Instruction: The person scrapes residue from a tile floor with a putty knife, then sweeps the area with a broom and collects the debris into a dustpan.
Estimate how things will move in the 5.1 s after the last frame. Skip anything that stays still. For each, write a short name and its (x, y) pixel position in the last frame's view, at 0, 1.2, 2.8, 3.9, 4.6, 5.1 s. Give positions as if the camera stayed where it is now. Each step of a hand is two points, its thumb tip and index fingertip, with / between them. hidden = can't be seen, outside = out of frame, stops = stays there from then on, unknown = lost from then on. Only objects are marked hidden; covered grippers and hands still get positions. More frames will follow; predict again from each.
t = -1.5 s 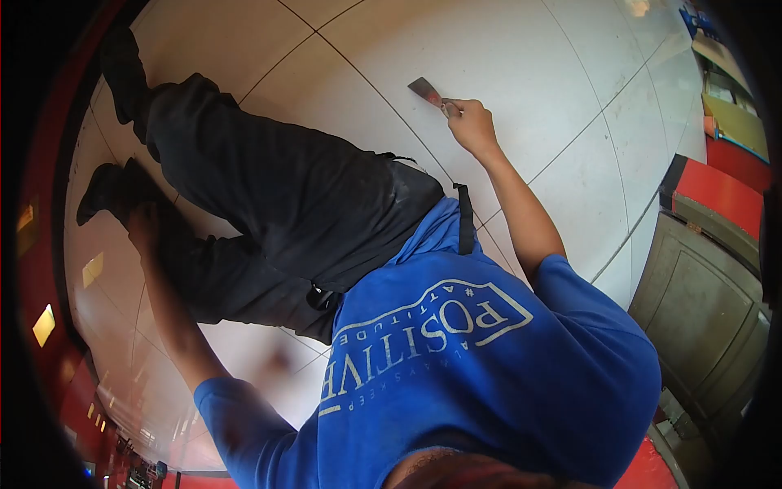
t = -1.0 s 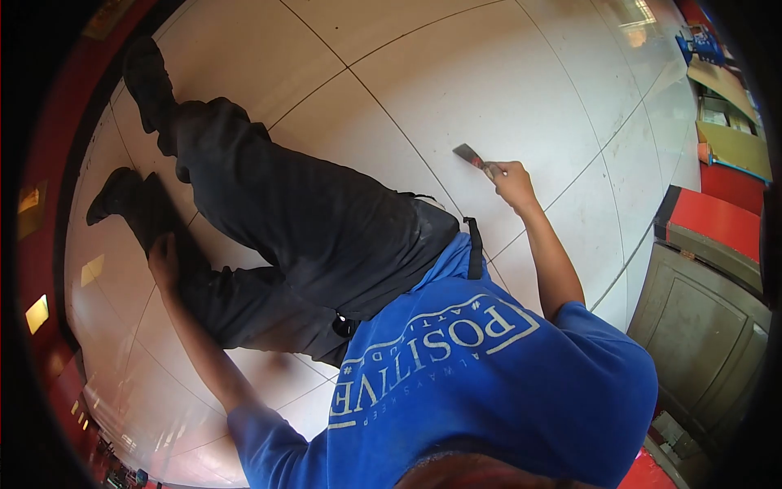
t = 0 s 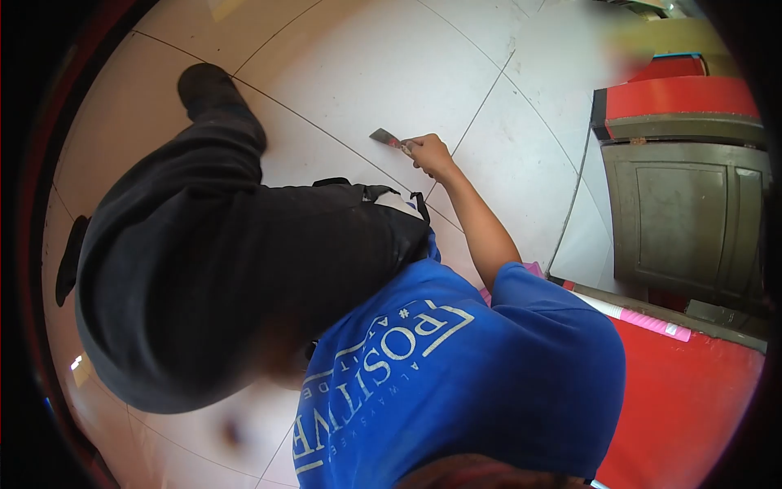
pink long-handled dustpan: (538, 276) (538, 276) (538, 276) (538, 276) (553, 322) (540, 315)
blue broom with black bristles: hidden outside outside hidden (641, 454) (605, 451)
left hand: (256, 378)/(240, 387) (228, 412)/(212, 408) unknown

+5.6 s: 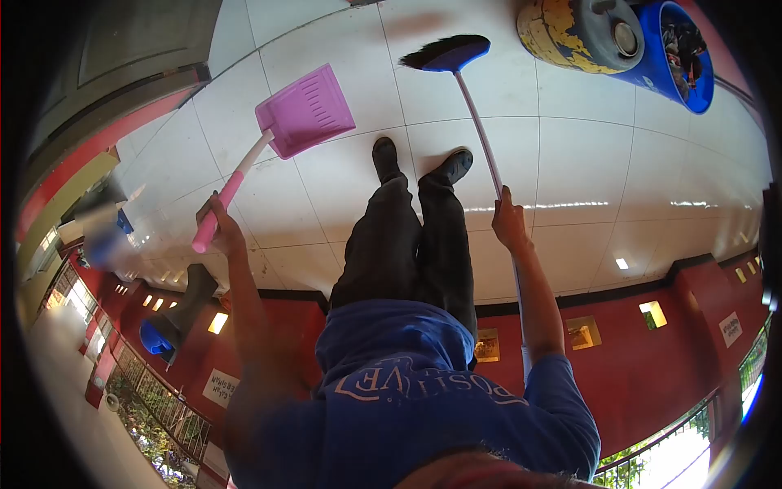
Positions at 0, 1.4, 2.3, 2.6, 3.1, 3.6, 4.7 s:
metal putty knife: (207, 209) (193, 276) (213, 311) (206, 284) (195, 216) (189, 114) (324, 52)
pink long-handled dustpan: (299, 117) (284, 184) (276, 231) (274, 205) (294, 139) (318, 82) (383, 73)
blue broom with black bristles: (452, 56) (351, 66) (271, 158) (322, 113) (399, 106) (422, 50) (359, 289)
left hand: (213, 196)/(214, 198) (198, 272)/(201, 272) (212, 304)/(217, 307) (213, 271)/(216, 273) (196, 212)/(200, 215) (193, 103)/(197, 110) (335, 67)/(330, 61)
right hand: (494, 199)/(502, 186) (414, 163)/(425, 163) (345, 172)/(349, 169) (390, 187)/(402, 184) (438, 216)/(448, 219) (423, 172)/(431, 177) (302, 283)/(300, 284)

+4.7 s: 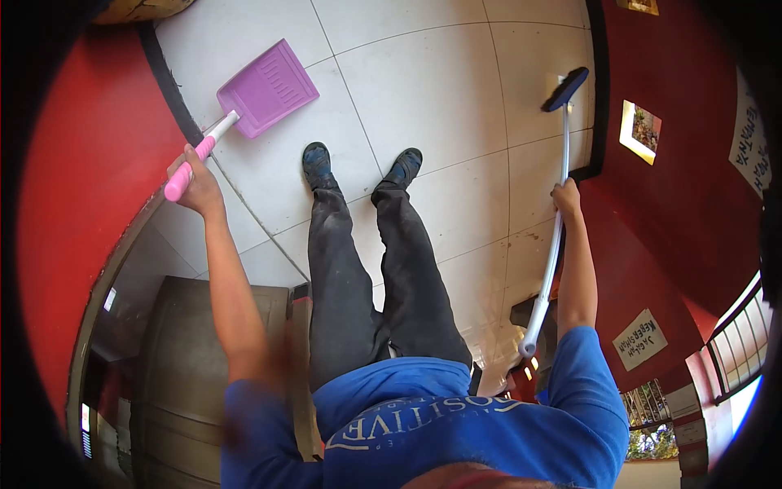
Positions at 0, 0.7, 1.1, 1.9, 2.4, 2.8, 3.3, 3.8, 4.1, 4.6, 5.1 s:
metal putty knife: (176, 166) (188, 190) (194, 202) hidden hidden hidden hidden hidden hidden hidden hidden
pink long-handled dustpan: (263, 93) (290, 121) (274, 153) (246, 174) (229, 184) (219, 192) (223, 202) (249, 267) (255, 275) (258, 306) (260, 319)
blue broom with black bristles: (566, 89) (416, 100) (524, 100) (268, 152) (348, 92) (278, 141) (309, 160) (324, 130) (270, 173) (206, 207) (265, 274)
left hand: (191, 145)/(192, 154) (198, 168)/(202, 176) (205, 188)/(207, 195) (203, 184)/(206, 193) (201, 194)/(199, 200) (191, 211)/(190, 217) (200, 222)/(200, 224) (235, 291)/(238, 293) (253, 301)/(257, 303) (269, 317)/(271, 320) (275, 319)/(276, 322)
right hand: (554, 184)/(555, 187) (423, 233)/(435, 221) (513, 188)/(516, 193) (360, 255)/(366, 260) (373, 179)/(377, 191) (367, 262)/(370, 267) (355, 256)/(361, 265) (385, 180)/(394, 191) (364, 237)/(373, 236) (307, 230)/(320, 221) (364, 314)/(375, 308)

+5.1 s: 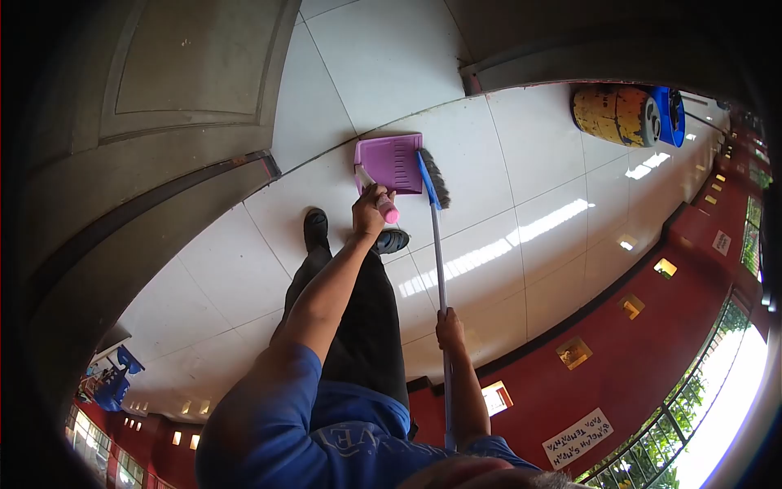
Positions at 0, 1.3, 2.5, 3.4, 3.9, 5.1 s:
metal putty knife: hidden hidden hidden (226, 325) (225, 361) hidden
pink long-handled dustpan: (386, 165) (382, 187) (300, 256) (285, 272) (293, 293) (452, 219)
blue broom with black bristles: (431, 178) (428, 189) (437, 199) (350, 238) (325, 233) (488, 332)
left hand: (393, 192)/(384, 191) (370, 206)/(368, 200) (266, 287)/(265, 284) (234, 323)/(232, 317) (232, 357)/(227, 353) (442, 196)/(441, 189)
right hand: (442, 308)/(445, 314) (434, 318)/(428, 322) (426, 259)/(429, 264) (421, 338)/(423, 331) (410, 309)/(411, 301) (447, 385)/(446, 381)

